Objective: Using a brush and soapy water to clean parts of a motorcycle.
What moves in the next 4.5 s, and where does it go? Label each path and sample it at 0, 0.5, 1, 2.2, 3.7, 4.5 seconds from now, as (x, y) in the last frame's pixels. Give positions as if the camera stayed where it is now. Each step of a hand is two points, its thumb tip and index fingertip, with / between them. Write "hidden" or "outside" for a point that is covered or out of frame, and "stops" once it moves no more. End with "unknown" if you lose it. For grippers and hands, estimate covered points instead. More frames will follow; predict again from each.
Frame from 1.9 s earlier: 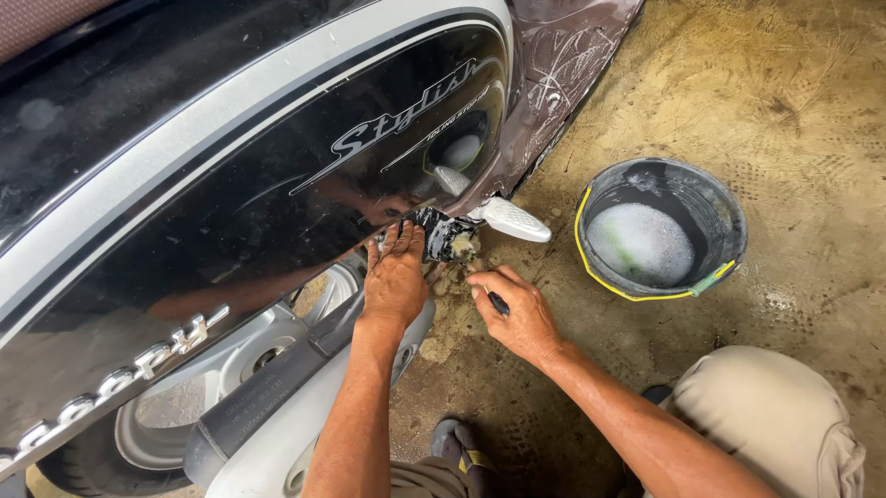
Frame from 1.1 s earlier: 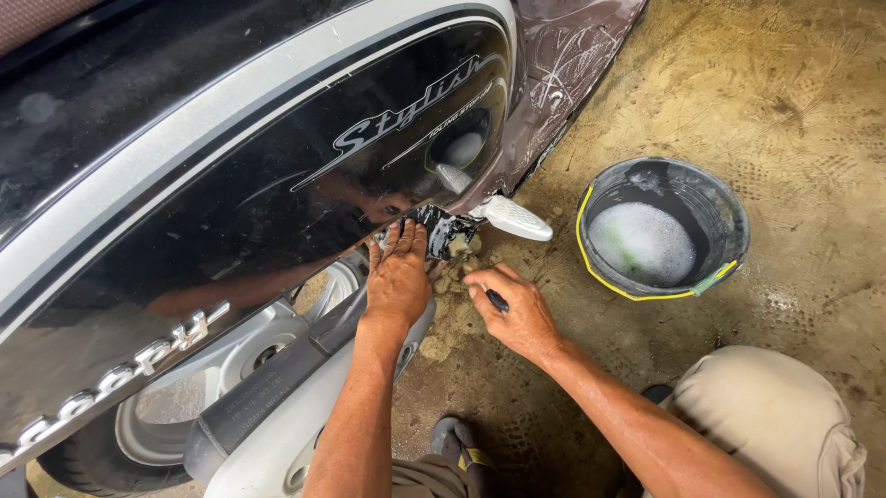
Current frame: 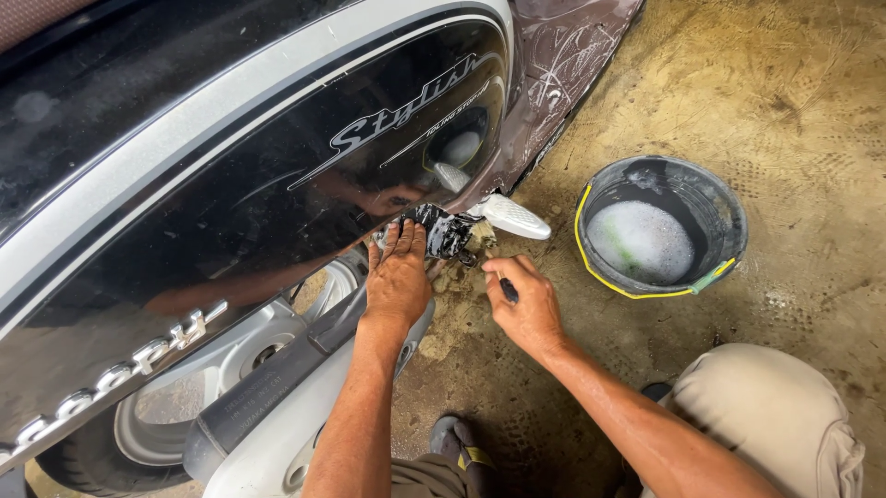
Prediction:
black-handled paintbrush: (493, 260) (478, 274) (477, 277) (485, 262) (495, 256) (492, 255)
right hand: (494, 281)/(484, 270) (476, 291)/(466, 283) (476, 288)/(467, 280) (485, 275)/(475, 268) (494, 267)/(488, 261) (492, 265)/(482, 258)

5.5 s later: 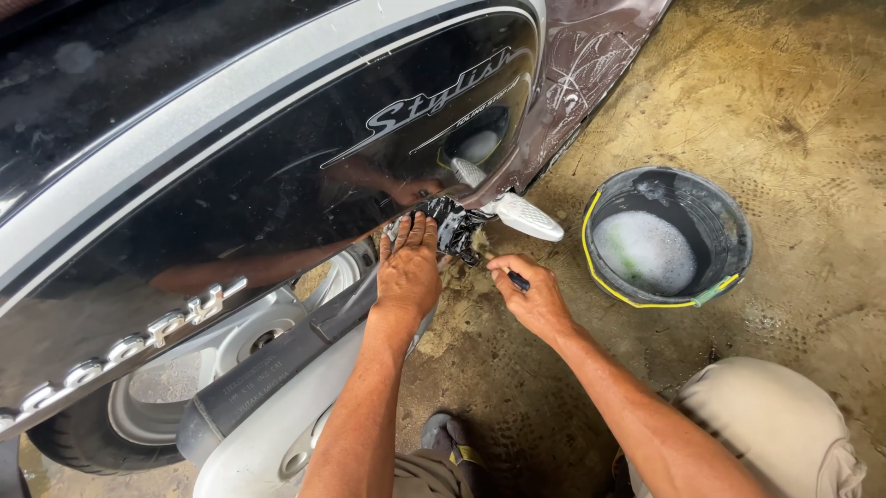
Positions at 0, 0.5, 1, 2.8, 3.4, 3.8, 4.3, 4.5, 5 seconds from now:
right hand: (496, 277)/(490, 268) (495, 281)/(488, 275) (490, 291)/(481, 284) (503, 273)/(497, 261) (501, 273)/(495, 261) (507, 265)/(502, 253) (506, 263)/(501, 252) (504, 264)/(500, 253) (499, 271)/(491, 264)

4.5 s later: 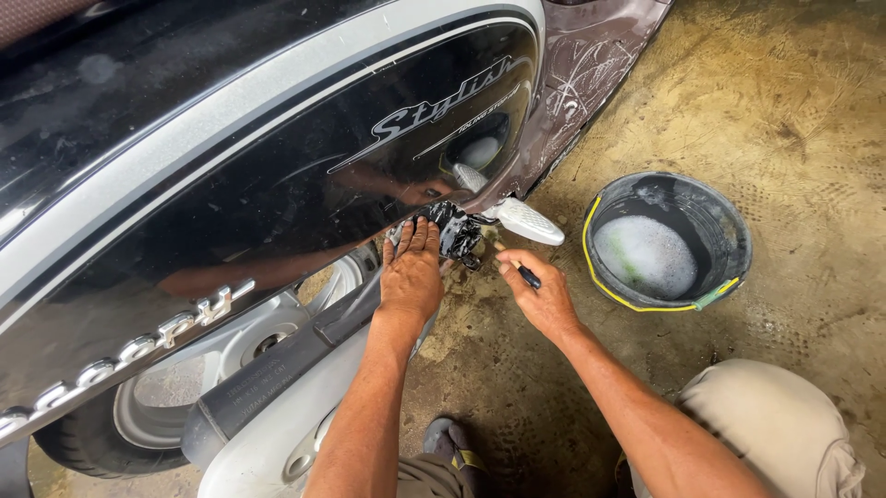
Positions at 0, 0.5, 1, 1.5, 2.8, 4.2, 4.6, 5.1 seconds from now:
black-handled paintbrush: (505, 256) (503, 261) (495, 268) (492, 270) (479, 293) (524, 249) (503, 260) (481, 278)
right hand: (506, 266)/(501, 256) (500, 273)/(492, 266) (494, 280)/(487, 275) (489, 289)/(479, 283) (479, 306)/(475, 304) (548, 247)/(530, 246) (530, 268)/(516, 260) (514, 285)/(500, 277)

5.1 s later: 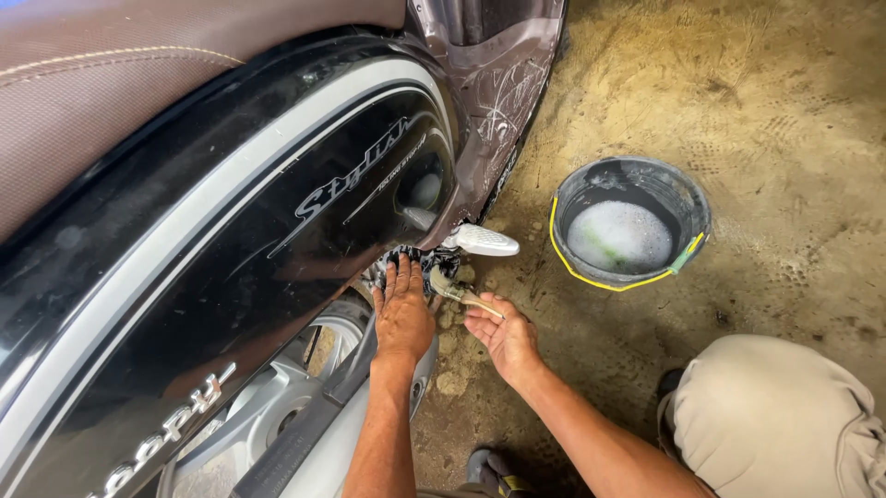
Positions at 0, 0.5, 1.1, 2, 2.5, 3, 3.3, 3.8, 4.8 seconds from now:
black-handled paintbrush: (468, 297) (483, 290) (489, 287) (482, 277) (432, 301) (430, 295) (425, 309) (415, 294) (400, 290)
left hand: (440, 298)/(414, 265) (441, 300)/(415, 267) (421, 306)/(415, 263) (419, 309)/(409, 267) (405, 310)/(394, 262) (414, 309)/(395, 264) (414, 307)/(390, 264) (409, 300)/(396, 267) (384, 312)/(371, 289)
right hand: (499, 295)/(485, 291) (507, 288)/(496, 287) (503, 274)/(493, 274) (497, 281)/(486, 275) (435, 303)/(425, 300) (431, 312)/(420, 304) (427, 315)/(416, 310) (416, 305)/(402, 296) (400, 301)/(387, 295)

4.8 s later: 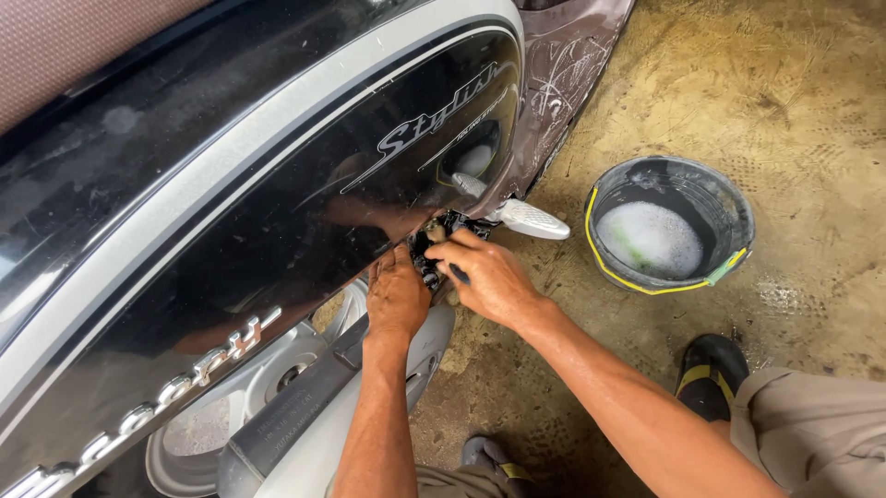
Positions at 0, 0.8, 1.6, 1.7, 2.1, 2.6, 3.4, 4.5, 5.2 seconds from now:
black-handled paintbrush: (447, 252) (432, 249) (480, 258) (473, 273) (496, 264) (534, 245) (582, 217) (574, 192) (575, 190)
left hand: (412, 275)/(401, 250) (423, 291)/(389, 257) (426, 286)/(395, 248) (428, 285)/(401, 246) (447, 277)/(433, 235) (450, 273)/(437, 232) (485, 246)/(466, 208) (466, 140)/(461, 50) (473, 221)/(471, 164)
right hand: (446, 263)/(433, 255) (435, 257)/(422, 246) (480, 279)/(468, 267) (478, 288)/(467, 278) (499, 279)/(488, 271) (527, 252)/(515, 246) (596, 216)/(583, 213) (582, 194)/(570, 194) (576, 185)/(568, 184)

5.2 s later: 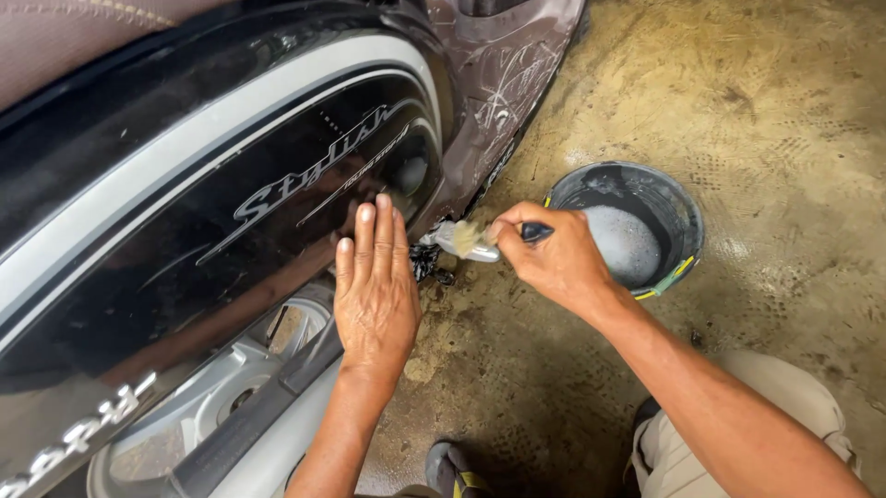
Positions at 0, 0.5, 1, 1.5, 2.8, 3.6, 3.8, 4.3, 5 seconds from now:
black-handled paintbrush: (498, 235) (496, 236) (503, 236) (477, 245) (474, 251) (513, 251) (520, 248) (500, 269) (456, 292)
left hand: (404, 264)/(395, 210) (417, 295)/(409, 245) (418, 294)/(411, 248) (412, 298)/(413, 249) (406, 302)/(411, 255) stops
right hand: (500, 231)/(491, 230) (503, 231)/(497, 236) (509, 231)/(501, 238) (479, 242)/(476, 241) (480, 248)/(475, 247) (522, 231)/(522, 243) (526, 239)/(527, 252) (499, 272)/(499, 278) (459, 310)/(455, 308)

